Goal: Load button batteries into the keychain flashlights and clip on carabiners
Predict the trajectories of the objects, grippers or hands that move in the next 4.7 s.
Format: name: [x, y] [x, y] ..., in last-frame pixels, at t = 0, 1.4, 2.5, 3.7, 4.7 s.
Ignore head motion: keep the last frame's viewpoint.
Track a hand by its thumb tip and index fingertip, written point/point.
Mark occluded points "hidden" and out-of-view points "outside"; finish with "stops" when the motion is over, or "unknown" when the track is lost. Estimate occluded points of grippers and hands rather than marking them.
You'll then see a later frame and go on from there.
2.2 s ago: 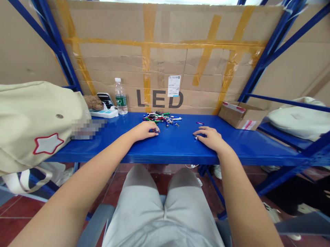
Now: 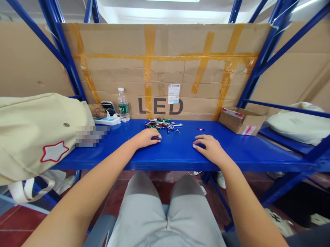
blue keychain flashlight: [156, 138] [163, 143] [163, 139] [167, 138] [166, 138]
left hand: [160, 141]/[160, 140] [160, 143]/[163, 143] [164, 142]/[166, 140] [167, 140]/[167, 137] [165, 140]/[166, 137]
right hand: [195, 145]/[193, 144] [167, 145]/[163, 132] [170, 140]/[166, 134] [171, 132]/[172, 131] [171, 136]/[171, 143]

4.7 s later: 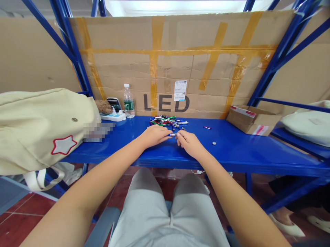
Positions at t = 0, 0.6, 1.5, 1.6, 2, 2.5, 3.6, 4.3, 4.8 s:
blue keychain flashlight: [172, 135] [173, 136] [167, 131] [166, 131] [163, 129] [163, 131] [164, 127] [167, 131] [168, 131]
left hand: [171, 137]/[171, 134] [172, 137]/[172, 133] [167, 132]/[167, 131] [167, 132]/[167, 131] [164, 131]/[164, 130] [164, 132]/[164, 131] [169, 128]/[164, 133] [169, 133]/[164, 137] [170, 132]/[166, 136]
right hand: [177, 134]/[177, 141] [178, 135]/[177, 142] [210, 129]/[209, 127] [209, 130]/[208, 129] [196, 126]/[194, 125] [186, 129]/[185, 130] [169, 133]/[170, 132] [172, 131]/[175, 130] [172, 131]/[174, 132]

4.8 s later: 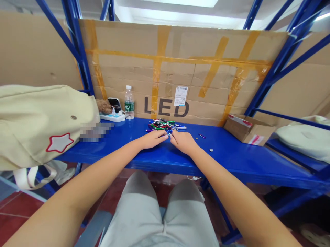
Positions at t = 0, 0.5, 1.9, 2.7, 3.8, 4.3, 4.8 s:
blue keychain flashlight: [167, 135] hidden [165, 130] hidden [188, 132] stops
blue carabiner with end cap: hidden [175, 129] [175, 129] hidden [197, 136] stops
left hand: [169, 136]/[165, 140] [169, 133]/[168, 137] [165, 131]/[163, 131] [150, 126]/[149, 128] [162, 110]/[164, 109] [153, 123]/[152, 122] [142, 123]/[142, 121]
right hand: [171, 135]/[173, 136] [172, 133]/[174, 137] [176, 130]/[178, 136] [186, 125]/[183, 127] [220, 122]/[228, 120] unknown

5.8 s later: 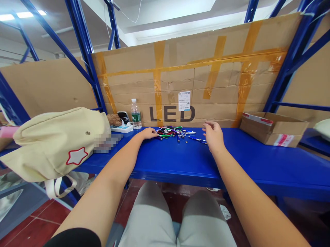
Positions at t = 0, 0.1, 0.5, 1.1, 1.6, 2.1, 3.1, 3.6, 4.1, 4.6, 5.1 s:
left hand: [159, 135]/[156, 136] [159, 134]/[155, 135] [157, 132]/[161, 132] [157, 130]/[158, 130] [168, 134]/[166, 133] [165, 131]/[164, 131] [181, 139]/[181, 138] [181, 140]/[183, 139] [181, 141]/[182, 139] [181, 144]/[184, 143] [181, 143]/[184, 144]
right hand: [205, 125]/[205, 123] [205, 125]/[204, 123] [204, 125]/[203, 123] [202, 126]/[201, 124] [204, 125]/[203, 123] [218, 126]/[214, 126] [189, 149]/[185, 141] [188, 147]/[182, 143] stops

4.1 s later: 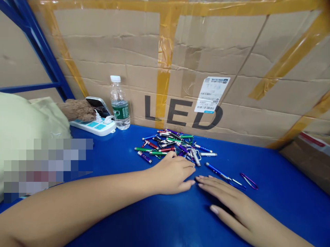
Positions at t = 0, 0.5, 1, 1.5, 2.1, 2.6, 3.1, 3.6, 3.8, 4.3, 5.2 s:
left hand: [195, 184]/[196, 174] [193, 190]/[199, 186] [194, 190]/[200, 190] [197, 206]/[196, 200] [159, 134]/[161, 135] [157, 133]/[159, 134] [161, 133]/[165, 132] [162, 138]/[165, 138] [158, 136]/[161, 135] [148, 136]/[150, 133] [161, 144]/[163, 142]
right hand: [210, 207]/[194, 185] [214, 207]/[198, 187] [215, 209]/[198, 189] [216, 209]/[199, 191] [220, 211]/[201, 196] [222, 213]/[203, 198] [222, 214]/[203, 197] [223, 213]/[204, 196] [224, 214]/[205, 198] [223, 213]/[205, 195] [222, 213]/[204, 194]

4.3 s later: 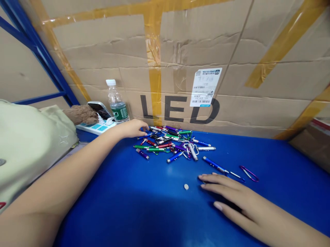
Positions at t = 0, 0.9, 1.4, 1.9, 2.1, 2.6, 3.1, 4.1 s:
purple keychain flashlight: [142, 154] [142, 154] [142, 154] [142, 154] [142, 154] [142, 154] [148, 156] [181, 169]
green keychain flashlight: [156, 150] [156, 150] [156, 150] [156, 150] [156, 150] [154, 136] hidden hidden
left hand: [146, 134]/[148, 131] [157, 141]/[160, 139] [147, 137]/[150, 137] [159, 146]/[158, 145] [157, 147]/[159, 143] [149, 135]/[151, 134] [144, 159]/[148, 156] [189, 177]/[192, 175]
right hand: [214, 203]/[198, 187] [213, 203]/[198, 187] [214, 205]/[199, 189] [213, 203]/[197, 187] [214, 204]/[198, 188] [215, 204]/[199, 187] [214, 201]/[199, 186] [193, 178]/[190, 175]

